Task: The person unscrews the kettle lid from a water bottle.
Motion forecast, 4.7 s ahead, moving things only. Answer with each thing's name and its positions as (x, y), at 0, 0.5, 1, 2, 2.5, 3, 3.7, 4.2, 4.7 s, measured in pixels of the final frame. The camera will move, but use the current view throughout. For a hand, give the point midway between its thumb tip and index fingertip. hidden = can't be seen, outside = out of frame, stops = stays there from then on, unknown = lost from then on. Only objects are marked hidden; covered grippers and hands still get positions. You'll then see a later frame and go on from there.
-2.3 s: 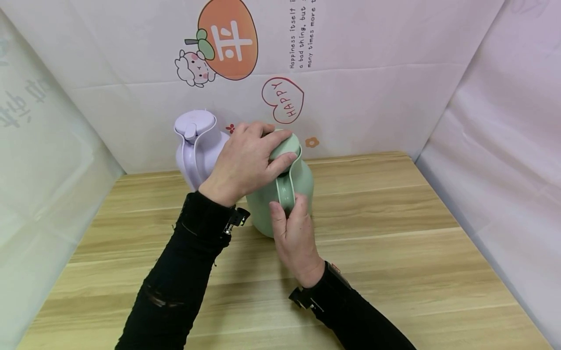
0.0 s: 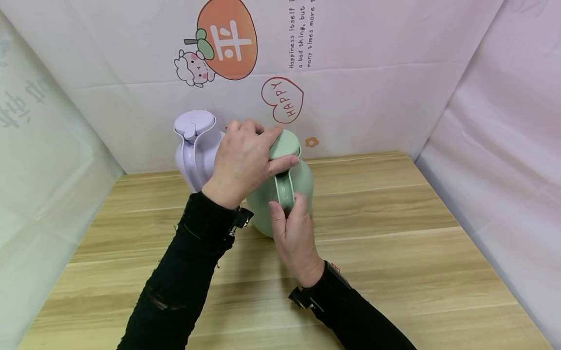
green kettle lid: (280, 144) (281, 144) (280, 143) (281, 143) (281, 143) (280, 140) (276, 134) (272, 132) (264, 132)
left hand: (294, 147) (293, 146) (291, 144) (291, 148) (291, 149) (289, 144) (286, 132) (276, 124) (257, 122)

